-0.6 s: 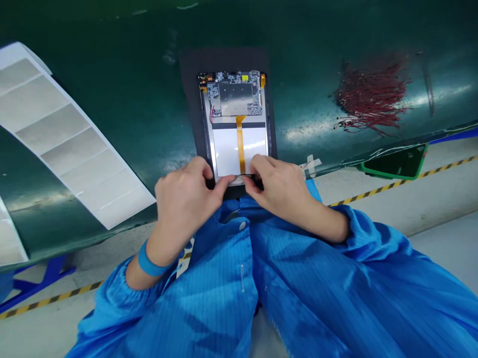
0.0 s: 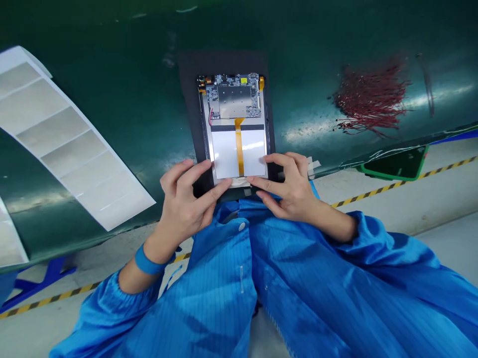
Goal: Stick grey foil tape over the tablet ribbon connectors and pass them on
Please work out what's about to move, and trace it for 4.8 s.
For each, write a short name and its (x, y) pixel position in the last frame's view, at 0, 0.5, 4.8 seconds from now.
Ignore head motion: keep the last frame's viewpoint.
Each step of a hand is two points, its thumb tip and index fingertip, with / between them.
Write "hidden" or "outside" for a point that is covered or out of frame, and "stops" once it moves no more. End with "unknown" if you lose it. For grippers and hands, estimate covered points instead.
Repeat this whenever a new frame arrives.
left hand: (214, 193)/(232, 180) (221, 200)/(239, 187) (214, 153)/(232, 141)

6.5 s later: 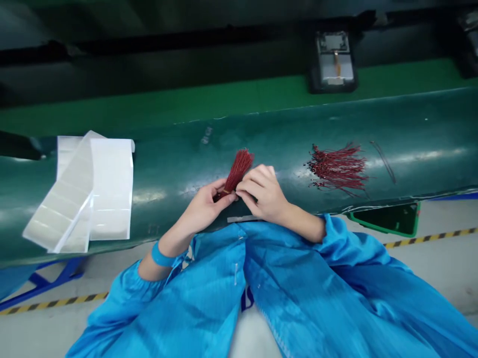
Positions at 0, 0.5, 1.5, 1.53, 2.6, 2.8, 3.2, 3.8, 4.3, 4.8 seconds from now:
bundle of red wires: (238, 172) (245, 175) (242, 178) (242, 178) (237, 177) (237, 174) (237, 173) (237, 178) (235, 168) (252, 142)
yellow rubber band: hidden hidden (229, 187) (229, 187) (231, 186) (230, 183) (231, 182) (242, 172) (257, 155) hidden
left hand: (239, 196)/(241, 185) (234, 201)/(242, 180) (232, 189)/(235, 174) (232, 188)/(235, 174) (232, 193)/(228, 159) (232, 190)/(227, 157) (232, 192)/(224, 154) (233, 193)/(223, 156) (228, 179)/(232, 165) (249, 147)/(256, 134)
right hand: (238, 191)/(234, 190) (234, 191)/(236, 195) (273, 162)/(270, 160) (273, 161)/(271, 160) (235, 188)/(233, 191) (236, 185)/(234, 188) (237, 184)/(235, 188) (260, 163)/(255, 161) (277, 147)/(276, 142) (362, 96)/(358, 106)

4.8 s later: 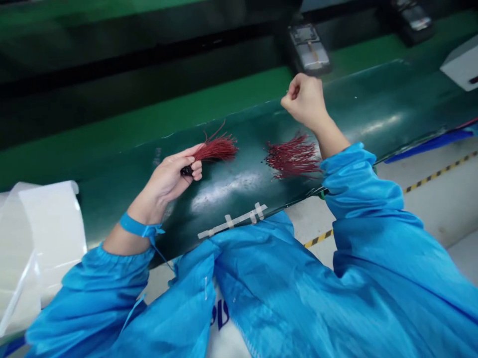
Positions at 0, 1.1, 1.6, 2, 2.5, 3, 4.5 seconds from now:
bundle of red wires: (211, 153) (267, 121) (284, 122) stops
left hand: (196, 162)/(204, 146) (274, 135)/(283, 119) (307, 119)/(300, 121) (273, 136)/(271, 136) outside/(19, 320) (112, 238)/(103, 235) (136, 171)/(149, 176)
right hand: (291, 91)/(291, 100) (368, 141)/(370, 144) (336, 120)/(333, 126) (267, 123)/(272, 121) (118, 181)/(108, 192) (115, 220)/(93, 219) (138, 162)/(149, 169)

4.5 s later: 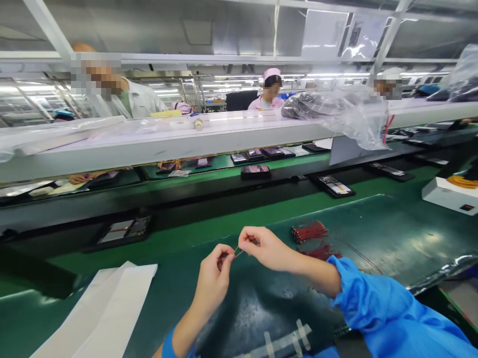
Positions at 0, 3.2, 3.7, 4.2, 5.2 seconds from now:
yellow rubber band: (238, 252) (368, 238) stops
right hand: (239, 246)/(244, 250) (308, 252)/(303, 254) (350, 236)/(345, 234) (346, 236)/(345, 236) (291, 264)/(290, 268)

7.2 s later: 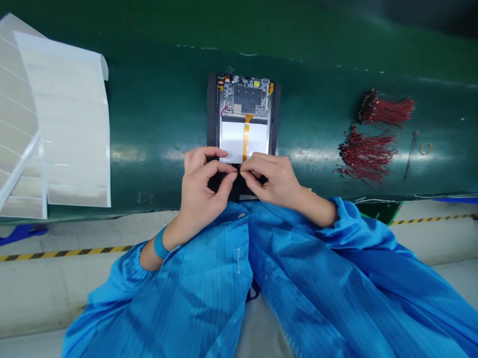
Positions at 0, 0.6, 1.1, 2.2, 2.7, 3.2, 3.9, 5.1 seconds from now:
sheet of grey foil tape strips: (69, 124) (69, 124) (69, 124) (58, 126) (113, 151) (162, 194) (177, 192) (81, 120)
single thin wire with small black component: (239, 170) (253, 169) (254, 173) stops
grey foil tape strip: hidden hidden hidden hidden hidden hidden (174, 162) (253, 141)
left hand: (230, 172)/(231, 172) (220, 188)/(228, 182) (231, 187)/(249, 179) (102, 110)/(30, 54) (62, 63)/(52, 66) (89, 141)/(111, 151) (163, 166)/(146, 142) (199, 183)/(191, 160)
right hand: (246, 171)/(243, 178) (258, 172)/(252, 176) (260, 176)/(253, 179) (282, 165)/(276, 158) (194, 156)/(176, 121) (182, 171)/(179, 139) (204, 166)/(207, 160) (261, 139)/(265, 144)

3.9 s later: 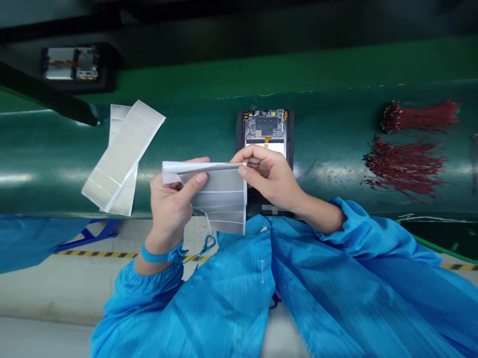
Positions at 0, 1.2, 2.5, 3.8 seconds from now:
sheet of grey foil tape strips: (213, 191) (165, 149) stops
grey foil tape strip: (213, 170) (271, 155) (258, 179) (261, 179)
left hand: (205, 173)/(197, 159) (228, 189)/(223, 171) (244, 194)/(257, 180) (251, 193)/(259, 177)
right hand: (231, 170)/(234, 168) (278, 153)/(281, 157) (266, 178)/(266, 183) (281, 176)/(275, 176)

